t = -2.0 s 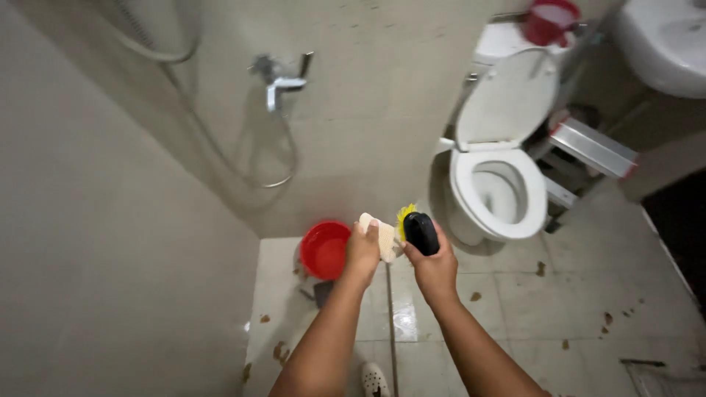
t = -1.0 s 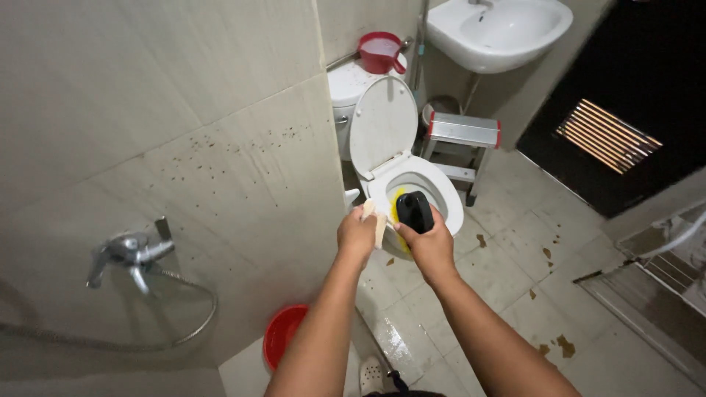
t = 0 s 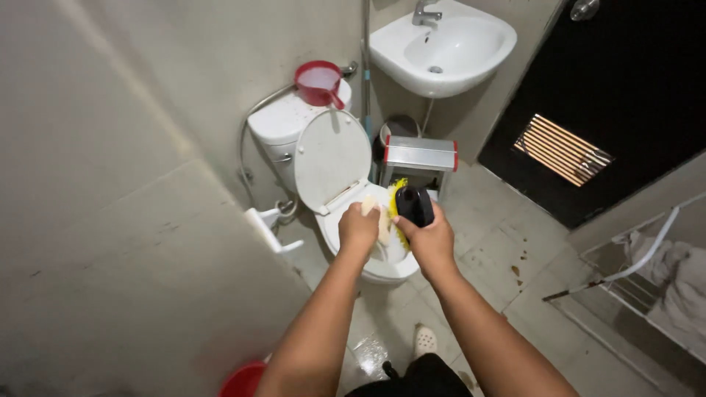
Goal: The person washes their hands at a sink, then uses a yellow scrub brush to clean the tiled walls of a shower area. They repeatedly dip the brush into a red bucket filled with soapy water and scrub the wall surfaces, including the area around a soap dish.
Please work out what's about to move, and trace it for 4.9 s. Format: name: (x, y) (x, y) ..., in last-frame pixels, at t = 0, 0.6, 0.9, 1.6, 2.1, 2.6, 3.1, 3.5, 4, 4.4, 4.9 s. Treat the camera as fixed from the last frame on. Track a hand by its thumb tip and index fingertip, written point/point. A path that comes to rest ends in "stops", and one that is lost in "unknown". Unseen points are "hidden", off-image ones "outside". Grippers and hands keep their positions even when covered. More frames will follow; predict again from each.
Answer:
black and yellow scrub brush: (411, 207) (450, 164) (455, 144) (430, 137) (395, 132) (386, 132) (408, 127) (427, 131) (424, 130) (428, 124) (404, 118)
beige sponge: (377, 217) (451, 127) (473, 89) (427, 75) (372, 72) (361, 79) (366, 54) stops
red water dipper with handle: (318, 82) (318, 82) (318, 82) (318, 82) (318, 82) (318, 82) (318, 82) (387, 130) (368, 139) (382, 131) (372, 146)
left hand: (377, 207)/(365, 208) (423, 167)/(415, 168) (418, 152)/(409, 147) (390, 145)/(379, 145) (353, 146)/(345, 148) (348, 144)/(337, 149) (370, 147)/(364, 149) (399, 140)/(404, 147) (383, 162)/(383, 163) (384, 145)/(389, 155) (377, 156)/(381, 162)
right hand: (396, 222)/(413, 203) (437, 173)/(451, 153) (444, 154)/(452, 136) (419, 149)/(430, 131) (387, 141)/(399, 127) (380, 141)/(391, 127) (397, 132)/(411, 124) (416, 137)/(430, 128) (414, 135)/(424, 127) (416, 130)/(426, 121) (396, 121)/(402, 113)

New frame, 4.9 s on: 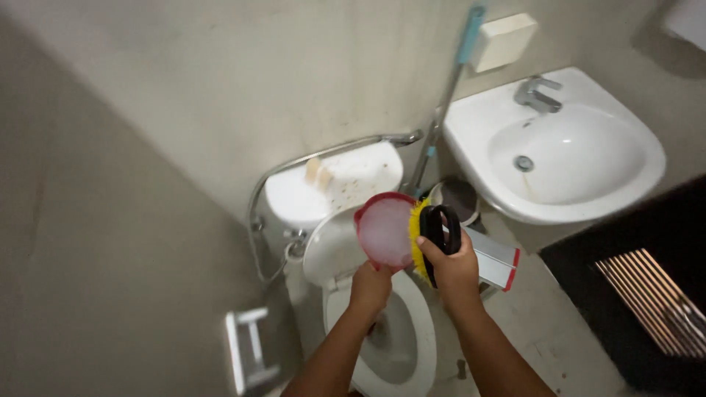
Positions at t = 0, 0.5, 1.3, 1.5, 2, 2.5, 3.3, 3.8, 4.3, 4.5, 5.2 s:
black and yellow scrub brush: (435, 234) (362, 264) outside outside outside outside hidden hidden hidden hidden hidden
red water dipper with handle: (389, 230) (318, 360) hidden hidden hidden hidden hidden hidden hidden hidden hidden
left hand: (387, 260)/(392, 265) (355, 309)/(360, 307) outside outside outside outside unknown
right hand: (421, 238)/(436, 222) (357, 285)/(358, 247) outside outside outside outside unknown

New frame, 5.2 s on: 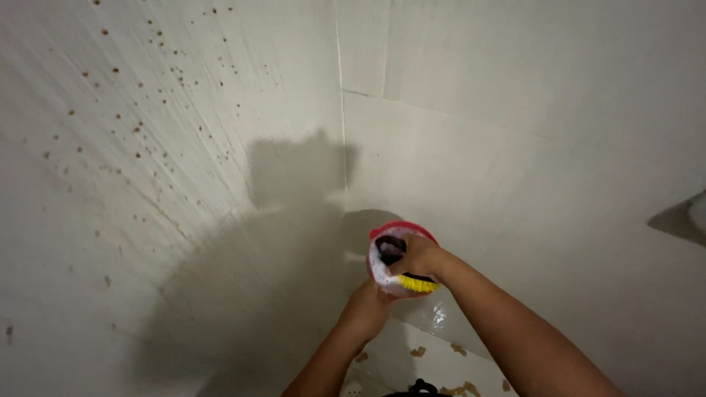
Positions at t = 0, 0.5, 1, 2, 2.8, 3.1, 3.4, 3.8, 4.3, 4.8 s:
black and yellow scrub brush: (402, 264) (400, 242) (410, 119) (391, 185) (453, 127) (446, 200) (514, 112) (450, 205) (431, 267) (524, 181)
red water dipper with handle: (402, 259) (398, 254) (401, 241) (400, 249) (421, 255) (426, 259) (435, 260) (438, 265) (443, 261) (471, 270)
left hand: (386, 287)/(393, 282) (383, 291)/(388, 268) (391, 287)/(393, 253) (388, 284)/(383, 279) (398, 280)/(397, 283) (404, 282)/(404, 282) (411, 285)/(409, 295) (414, 288)/(414, 296) (418, 291)/(415, 291) (438, 293)/(434, 301)
right hand: (388, 275)/(391, 247) (391, 251)/(386, 229) (419, 133)/(417, 107) (409, 194)/(394, 168) (475, 141)/(466, 113) (464, 207)/(448, 185) (521, 133)/(526, 100) (470, 210)/(457, 191) (443, 275)/(429, 259) (531, 207)/(528, 163)

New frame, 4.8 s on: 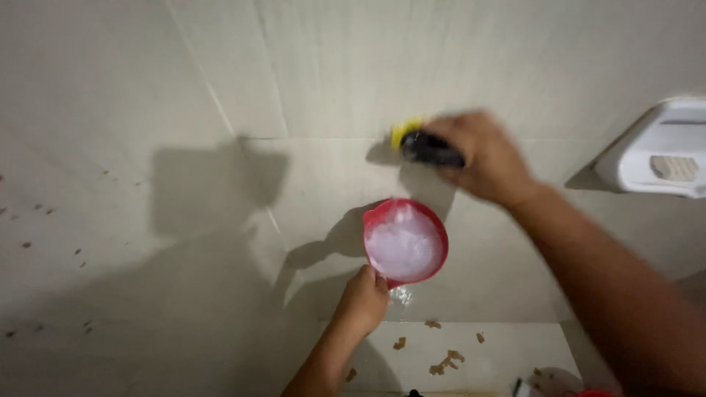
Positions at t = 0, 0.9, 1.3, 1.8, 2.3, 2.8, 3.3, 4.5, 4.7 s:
black and yellow scrub brush: (426, 146) (448, 155) (468, 102) (515, 99) (464, 169) (417, 255) (391, 245) (329, 220) (324, 152)
red water dipper with handle: (405, 241) (425, 250) (428, 251) (429, 252) (428, 252) (419, 260) (398, 268) (341, 284) (338, 285)
left hand: (381, 273)/(380, 282) (395, 278)/(396, 290) (398, 280)/(401, 288) (398, 280)/(397, 288) (397, 279)/(396, 289) (395, 289)/(391, 292) (380, 295)/(379, 299) (338, 322)/(332, 329) (334, 323)/(330, 327)
right hand: (438, 169)/(424, 129) (451, 163)/(451, 136) (475, 123)/(483, 77) (522, 121)/(530, 79) (481, 170)/(462, 156) (432, 257)/(412, 239) (404, 250)/(386, 227) (346, 228)/(329, 204) (345, 170)/(329, 133)

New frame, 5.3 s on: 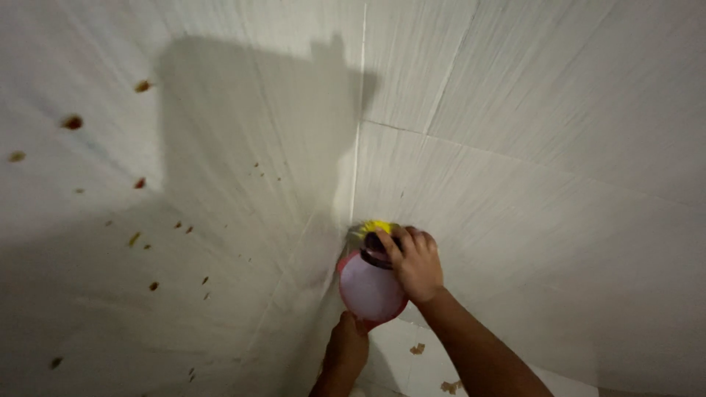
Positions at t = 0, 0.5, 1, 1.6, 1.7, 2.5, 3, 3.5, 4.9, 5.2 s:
black and yellow scrub brush: (377, 244) (494, 207) (440, 275) (430, 291) (448, 270) (481, 265) (505, 250) (481, 253) (547, 139) (488, 191)
red water dipper with handle: (373, 287) (402, 286) (417, 304) (430, 305) (433, 305) (443, 305) (449, 304) (448, 306) (444, 289) (448, 272)
left hand: (362, 320)/(356, 321) (382, 315)/(377, 321) (394, 331)/(388, 333) (406, 326)/(399, 333) (408, 325)/(403, 330) (415, 323)/(407, 327) (418, 318)/(410, 322) (418, 319)/(412, 326) (411, 301)/(404, 304) (412, 285)/(409, 292)
right hand: (394, 251)/(382, 227) (501, 210)/(514, 189) (451, 291)/(447, 263) (444, 305)/(433, 281) (458, 287)/(457, 259) (489, 273)/(490, 255) (505, 258)/(519, 237) (477, 263)/(492, 238) (543, 146)/(580, 114) (494, 199)/(503, 173)

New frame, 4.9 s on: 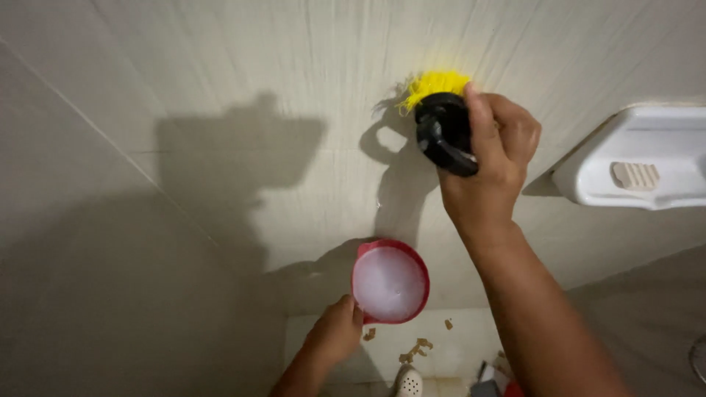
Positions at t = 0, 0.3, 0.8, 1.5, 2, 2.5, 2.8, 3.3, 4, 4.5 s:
black and yellow scrub brush: (443, 122) (402, 184) (379, 271) (435, 103) (390, 215) (450, 149) (440, 205) (492, 123) (406, 60) (327, 213)
red water dipper with handle: (389, 281) (388, 265) (390, 264) (397, 257) (400, 264) (406, 266) (406, 269) (409, 269) (383, 270) (346, 270)
left hand: (361, 305)/(355, 309) (357, 291)/(357, 297) (362, 292)/(361, 287) (362, 280)/(359, 282) (365, 280)/(360, 283) (366, 282)/(361, 292) (365, 285)/(362, 290) (368, 286)/(368, 289) (346, 300)/(349, 298) (318, 305)/(316, 309)
right hand: (442, 129)/(467, 94) (410, 189)/(412, 165) (386, 279)/(377, 261) (433, 138)/(447, 81) (400, 222)/(392, 198) (444, 164)/(460, 125) (463, 209)/(440, 187) (483, 144)/(505, 100) (430, 93)/(429, 23) (356, 213)/(321, 189)

